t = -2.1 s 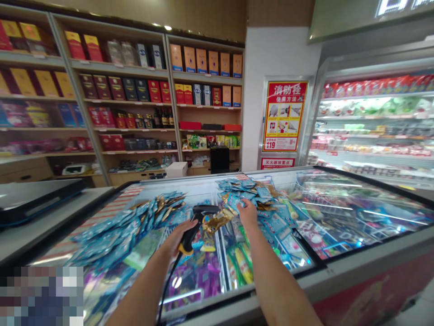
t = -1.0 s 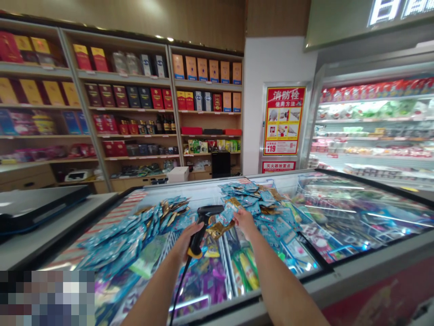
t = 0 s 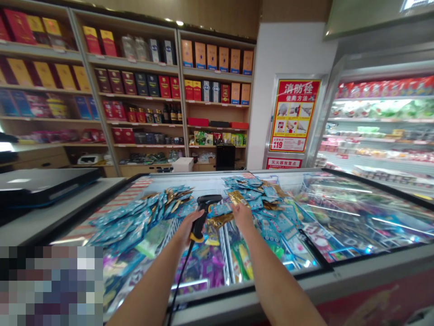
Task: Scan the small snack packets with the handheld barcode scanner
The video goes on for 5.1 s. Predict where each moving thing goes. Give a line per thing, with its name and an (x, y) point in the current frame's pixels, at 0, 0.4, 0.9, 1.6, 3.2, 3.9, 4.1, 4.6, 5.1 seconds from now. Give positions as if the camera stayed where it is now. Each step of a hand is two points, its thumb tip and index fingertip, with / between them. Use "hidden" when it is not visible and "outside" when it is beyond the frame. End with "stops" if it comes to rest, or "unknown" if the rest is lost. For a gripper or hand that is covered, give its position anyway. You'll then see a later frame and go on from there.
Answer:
small gold snack packet: (237, 198) (238, 200) (247, 200) (240, 200) hidden hidden hidden hidden hidden
small blue snack packet: hidden hidden hidden hidden (253, 202) (240, 193) (232, 197) (230, 199) (228, 203)
left hand: (205, 211)/(206, 215) (205, 211)/(207, 214) (206, 211)/(207, 215) (210, 214)/(213, 216) (203, 205)/(206, 202) (205, 214)/(206, 215) (206, 214)/(207, 216) (208, 214)/(207, 214) (204, 213)/(206, 211)
right hand: (233, 205)/(234, 211) (241, 209)/(247, 201) (252, 199)/(251, 198) (242, 206)/(242, 201) (256, 204)/(260, 196) (245, 198)/(247, 198) (238, 202)/(240, 202) (237, 204)/(238, 202) (235, 205)/(235, 202)

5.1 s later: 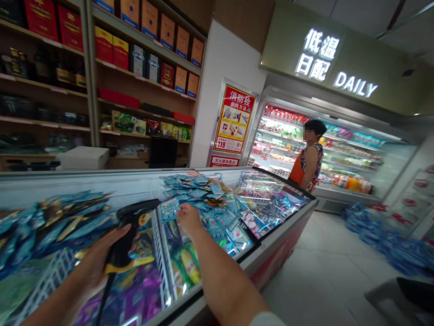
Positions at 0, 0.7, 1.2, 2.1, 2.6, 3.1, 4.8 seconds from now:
small blue snack packet: (170, 210) (154, 224) (154, 224) hidden hidden hidden hidden
small blue snack packet: hidden (194, 196) hidden hidden (168, 211) (168, 211) hidden
left hand: (132, 230)/(135, 226) (128, 228)/(139, 221) (130, 229)/(137, 222) (125, 229)/(129, 232) (126, 229)/(130, 234) (127, 229)/(130, 235) (124, 222)/(132, 220)
right hand: (179, 210)/(178, 207) (193, 202)/(196, 194) unknown

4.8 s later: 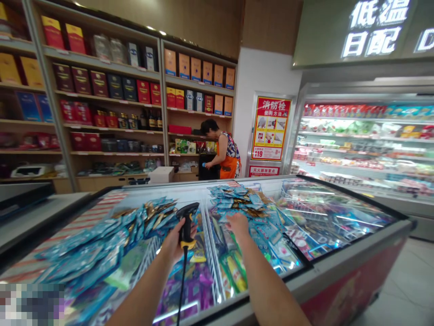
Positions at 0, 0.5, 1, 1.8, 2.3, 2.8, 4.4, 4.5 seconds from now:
black and yellow barcode scanner: (186, 220) (194, 226) (193, 227) (195, 227) (194, 226) (193, 226) (218, 267) (221, 278)
left hand: (187, 221)/(192, 219) (196, 227)/(199, 228) (193, 224)/(197, 230) (195, 227)/(200, 230) (194, 226)/(197, 232) (193, 226)/(194, 233) (220, 270)/(227, 269) (223, 280)/(228, 277)

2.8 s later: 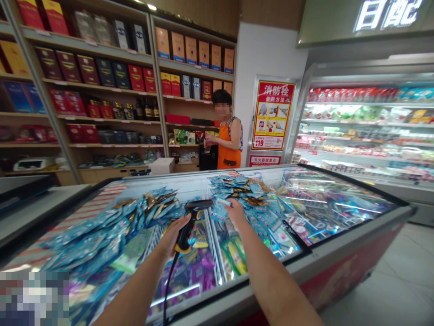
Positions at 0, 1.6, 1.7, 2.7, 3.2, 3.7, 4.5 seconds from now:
black and yellow barcode scanner: (192, 216) (217, 255) (220, 265) outside outside outside outside
small blue snack packet: hidden hidden (264, 235) outside outside outside (319, 321)
left hand: (192, 216)/(193, 222) (218, 258)/(225, 256) (221, 267)/(226, 264) outside outside outside outside

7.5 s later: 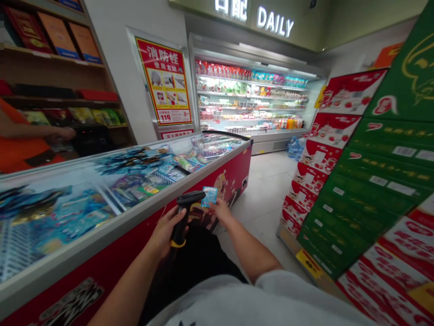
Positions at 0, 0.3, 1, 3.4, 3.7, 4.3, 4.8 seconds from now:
black and yellow barcode scanner: (184, 210) (186, 209) (178, 212) (110, 202) (167, 202) (188, 200) (185, 202)
small blue snack packet: hidden hidden hidden (181, 167) (194, 183) (204, 191) (204, 192)
left hand: (187, 212)/(187, 206) (189, 209)/(188, 203) (182, 212)/(182, 209) (112, 204)/(116, 202) (169, 203)/(170, 200) (192, 199)/(193, 198) (189, 200)/(190, 198)
right hand: (208, 203)/(208, 202) (212, 203)/(212, 202) (206, 204)/(206, 202) (179, 172)/(178, 169) (197, 182)/(198, 180) (207, 190)/(209, 188) (209, 191)/(210, 189)

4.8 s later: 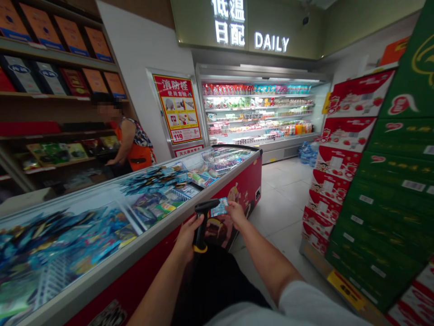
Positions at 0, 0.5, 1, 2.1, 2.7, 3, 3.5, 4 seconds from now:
black and yellow barcode scanner: (202, 219) (198, 218) (143, 217) (130, 220) (222, 206) (228, 208) (226, 208) (219, 205)
small blue snack packet: hidden hidden hidden hidden (247, 194) (249, 197) (249, 198) (235, 195)
left hand: (205, 216)/(206, 215) (200, 215)/(201, 214) (143, 218)/(147, 216) (133, 220)/(136, 215) (226, 206)/(225, 202) (231, 208)/(230, 203) (230, 208)/(229, 204) (222, 204)/(222, 200)
right hand: (224, 206)/(225, 204) (218, 204)/(218, 201) (154, 214)/(152, 210) unknown

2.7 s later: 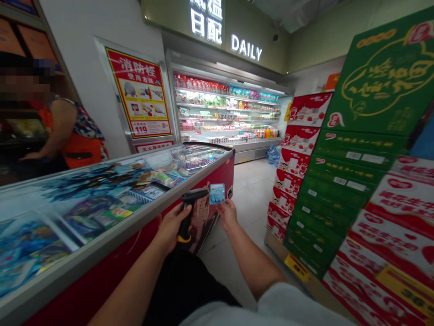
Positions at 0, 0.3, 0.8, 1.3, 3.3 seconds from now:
black and yellow barcode scanner: (189, 207) (195, 209) (193, 210) (185, 207) (121, 204)
small blue snack packet: (217, 194) (218, 197) (219, 198) (204, 195) hidden
left hand: (193, 207)/(192, 203) (199, 209)/(197, 204) (197, 209)/(197, 206) (189, 206)/(189, 201) (119, 207)/(122, 204)
right hand: (220, 201)/(224, 201) (222, 204)/(225, 205) (222, 206)/(226, 206) (209, 201)/(213, 201) (164, 175)/(165, 174)

